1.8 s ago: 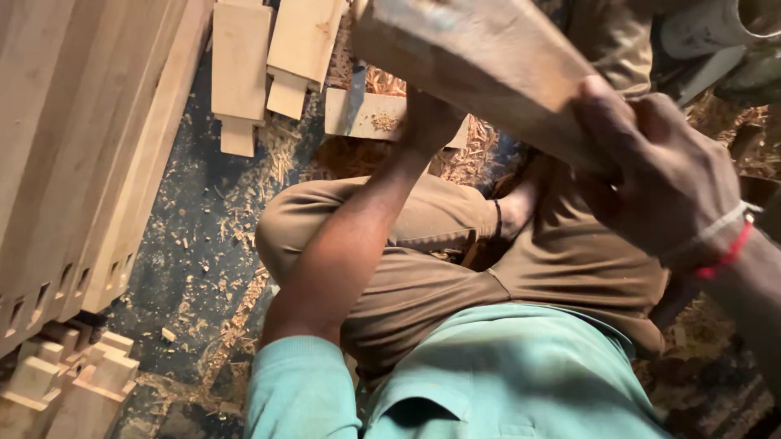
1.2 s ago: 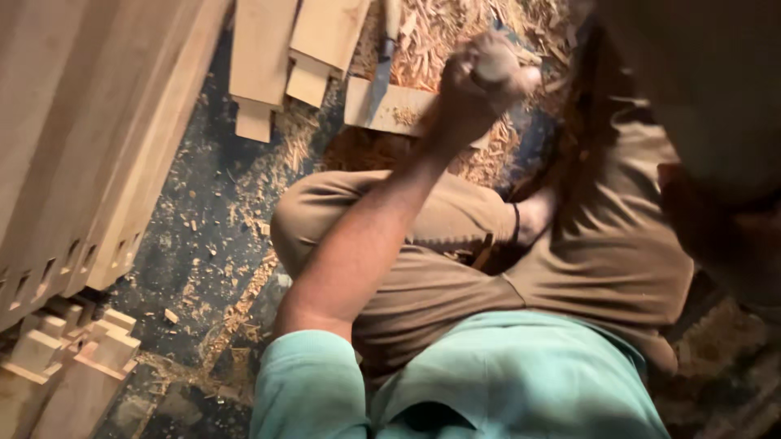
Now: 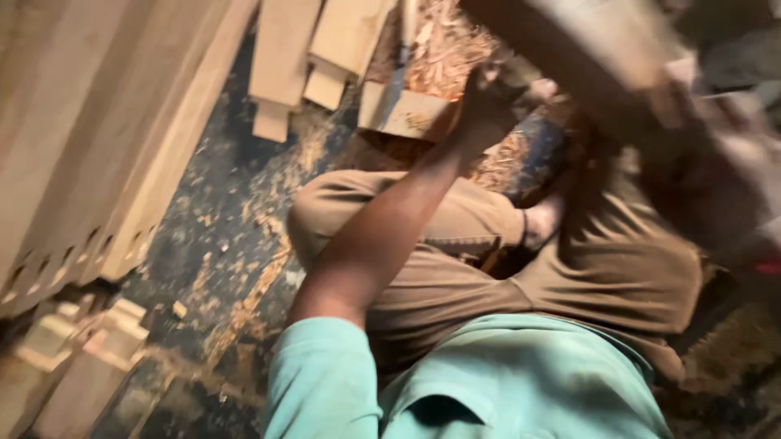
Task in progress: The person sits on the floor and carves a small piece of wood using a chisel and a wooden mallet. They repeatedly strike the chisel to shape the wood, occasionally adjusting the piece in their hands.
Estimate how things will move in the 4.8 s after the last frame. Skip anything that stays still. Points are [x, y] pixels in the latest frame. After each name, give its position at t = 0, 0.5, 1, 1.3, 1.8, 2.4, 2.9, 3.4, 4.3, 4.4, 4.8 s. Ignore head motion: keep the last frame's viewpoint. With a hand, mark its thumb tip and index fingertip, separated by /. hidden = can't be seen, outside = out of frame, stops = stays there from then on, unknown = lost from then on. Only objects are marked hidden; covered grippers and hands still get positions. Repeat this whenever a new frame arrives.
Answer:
wooden mallet: [592, 61] [605, 56] [620, 47] [630, 42] [580, 72] [774, 23] [533, 179] [534, 190] [543, 202] stops
chisel with round wooden handle: [512, 80] [522, 81] [528, 74] [519, 79] [516, 82] [510, 93] [486, 81] [524, 35] [572, 108] [572, 111] [564, 125]
left hand: [553, 89]/[523, 55] [556, 103]/[539, 93] [553, 97]/[537, 87] [551, 99]/[537, 90] [544, 97]/[539, 64] [546, 107]/[524, 99] [536, 76]/[516, 67] [550, 74]/[535, 40] [587, 135]/[564, 105] [583, 138]/[567, 107] [575, 153]/[564, 118]
right hand: [638, 154]/[653, 83] [634, 160]/[659, 81] [648, 167]/[699, 82] [641, 165]/[676, 81] [622, 175]/[647, 88] [657, 176]/[714, 88] [529, 228]/[539, 184] [523, 236]/[538, 192] [532, 242]/[549, 192] stops

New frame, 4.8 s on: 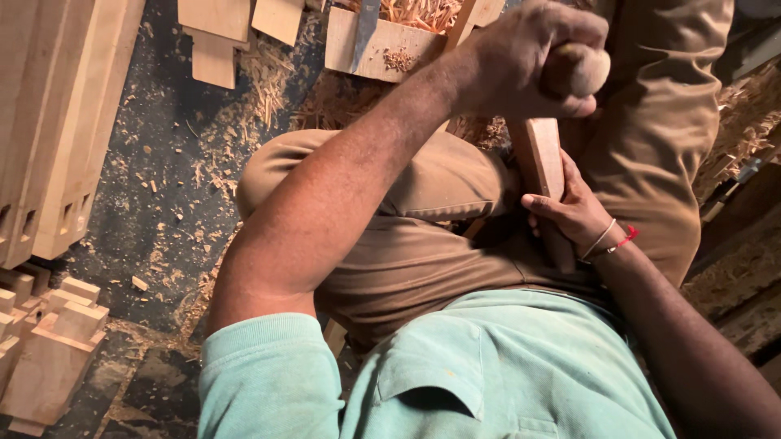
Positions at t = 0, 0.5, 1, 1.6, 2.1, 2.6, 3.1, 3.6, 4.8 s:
wooden mallet: [542, 161] [540, 156] [539, 156] [565, 159] [643, 95] outside [778, 35] outside outside
chisel with round wooden handle: [576, 71] [593, 50] [590, 50] [584, 67] [577, 54] [570, 41] [552, 17] [602, 42] [614, 36]
left hand: [585, 107]/[578, 62] [603, 87]/[601, 34] [600, 92]/[596, 34] [591, 100]/[595, 49] [579, 77]/[578, 54] [575, 78]/[573, 43] [574, 48]/[570, 35] [601, 79]/[595, 42] [593, 60]/[598, 41]
right hand: [526, 201]/[546, 143] [527, 202]/[547, 143] [528, 202]/[546, 145] [539, 198]/[582, 134] [641, 203]/[726, 165] [727, 235]/[776, 230] [684, 202]/[729, 170] outside [766, 215]/outside

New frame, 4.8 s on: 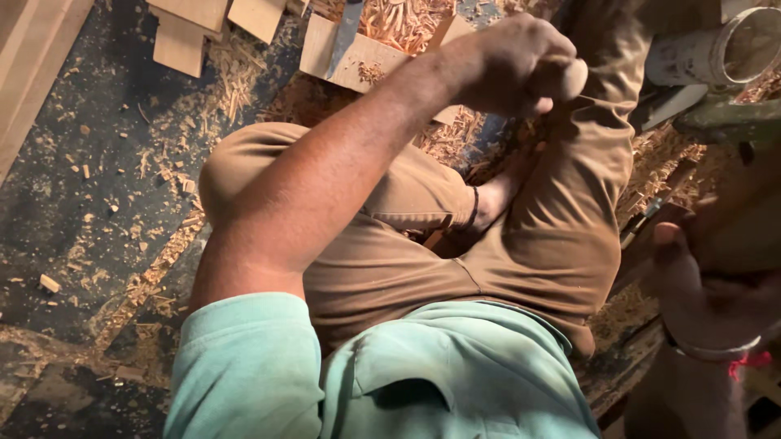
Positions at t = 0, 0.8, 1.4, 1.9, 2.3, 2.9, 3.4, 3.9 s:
wooden mallet: [738, 232] [752, 189] [756, 212] [752, 175] [775, 191] [539, 81] [494, 170] [502, 185]
chisel with round wooden handle: [559, 78] [552, 82] [532, 79] [523, 76] [514, 69] [469, 64] outside [503, 61]
left hand: [542, 96]/[546, 80] [537, 102]/[545, 90] [522, 101]/[525, 80] [516, 93]/[517, 79] [509, 99]/[513, 74] [484, 85]/[480, 68] [527, 23]/[500, 4] [522, 98]/[517, 57]
right hand: [671, 236]/[706, 229] [641, 223]/[716, 202] [617, 197]/[674, 168] [593, 193]/[664, 151] [614, 193]/[697, 153] [549, 174]/[594, 121] [484, 218]/[504, 171] [540, 148]/[576, 81]

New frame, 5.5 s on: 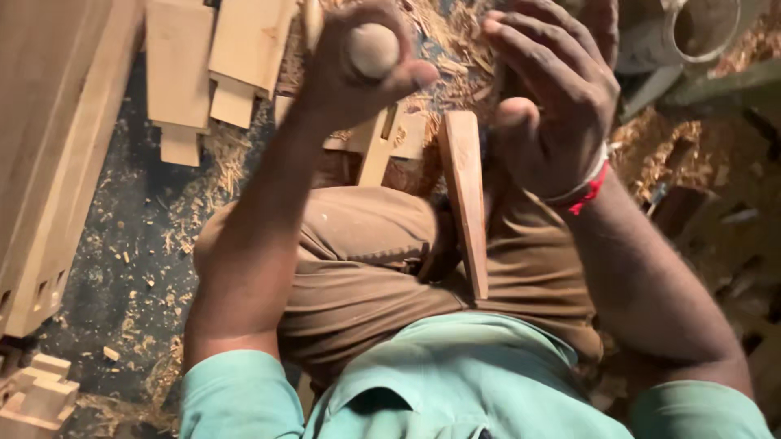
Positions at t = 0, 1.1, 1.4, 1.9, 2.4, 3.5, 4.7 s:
chisel with round wooden handle: [371, 51] hidden hidden hidden [363, 66] [531, 142] [524, 144]
wooden rail with mortise slot: [377, 156] [377, 156] [377, 156] [377, 156] [377, 156] [370, 98] [361, 116]
left hand: [431, 83]/[408, 64] [467, 108]/[465, 95] [468, 102]/[469, 80] [432, 120]/[442, 94] [427, 92]/[415, 73] [324, 313]/[309, 300] [265, 309]/[278, 318]
right hand: [515, 111]/[501, 51] [396, 92]/[384, 53] [369, 96]/[356, 49] [337, 134]/[341, 43] [436, 105]/[442, 34] [525, 139]/[511, 133] [508, 175]/[495, 161]

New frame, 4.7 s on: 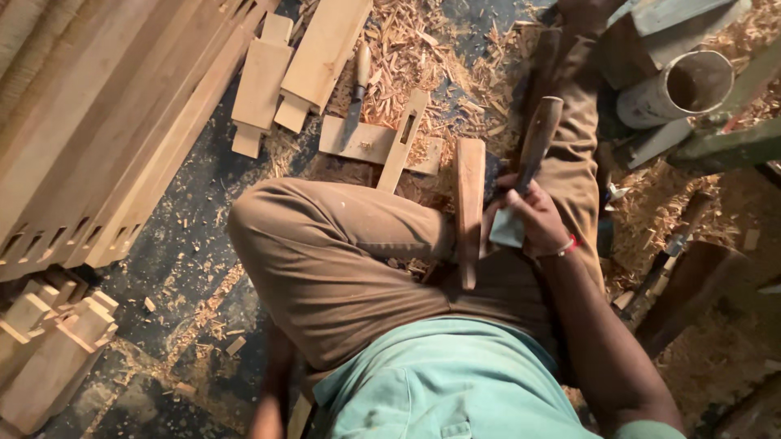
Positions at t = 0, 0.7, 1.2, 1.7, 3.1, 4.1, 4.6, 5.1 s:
wooden mallet: [470, 205] [471, 206] [468, 213] [469, 208] [468, 72] [444, 82] [494, 70] [638, 95]
chisel with round wooden handle: [526, 171] [390, 81] [401, 98] [402, 96] [409, 98] [426, 106] [442, 103] [429, 78]
wooden rail with mortise slot: [399, 152] [391, 171] stops
left hand: [281, 300]/[291, 314] [428, 94]/[414, 88] [438, 102]/[420, 104] [438, 99]/[422, 105] [439, 100]/[430, 93] [461, 105]/[450, 99] [464, 119]/[453, 106] [464, 93]/[446, 96]
right hand: [510, 196]/[500, 185] [463, 222]/[491, 179] [455, 247]/[493, 201] [451, 255]/[484, 208] [517, 165]/[536, 66] [543, 157]/[529, 102] [544, 170]/[538, 120] [590, 198]/[677, 129]

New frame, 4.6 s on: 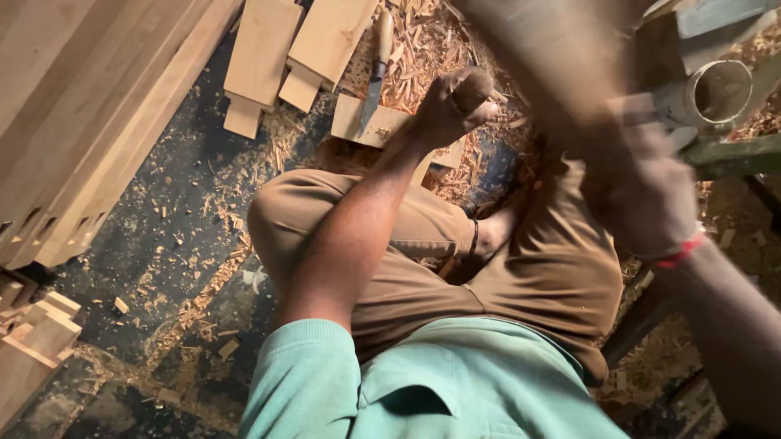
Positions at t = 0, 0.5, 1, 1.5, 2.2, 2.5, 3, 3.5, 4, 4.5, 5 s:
wooden mallet: [555, 67] [718, 116] [700, 111] [688, 104] [590, 81] [512, 68] [492, 72] [521, 71] [547, 58] [658, 78] [740, 76]
chisel with round wooden handle: [470, 90] [478, 67] [449, 65] [438, 65] [425, 70] [433, 78] [434, 90] [461, 93] [462, 90] [467, 90] [473, 94]
left hand: [493, 111]/[482, 95] [518, 90]/[493, 89] [489, 77]/[469, 80] [479, 77]/[458, 80] [459, 82]/[448, 83] [461, 82]/[445, 67] [476, 90]/[463, 98] [492, 97]/[476, 84] [492, 100]/[473, 77] [493, 105]/[480, 98] [498, 111]/[488, 102]
right hand: [592, 179]/[596, 127] [642, 214]/[754, 157] [632, 206]/[707, 145] [629, 207]/[721, 121] [584, 162]/[629, 46] [580, 153]/[582, 51] [590, 165]/[579, 69] [607, 172]/[609, 80] [615, 169]/[639, 81] [614, 177]/[694, 88] [646, 196]/[694, 116]

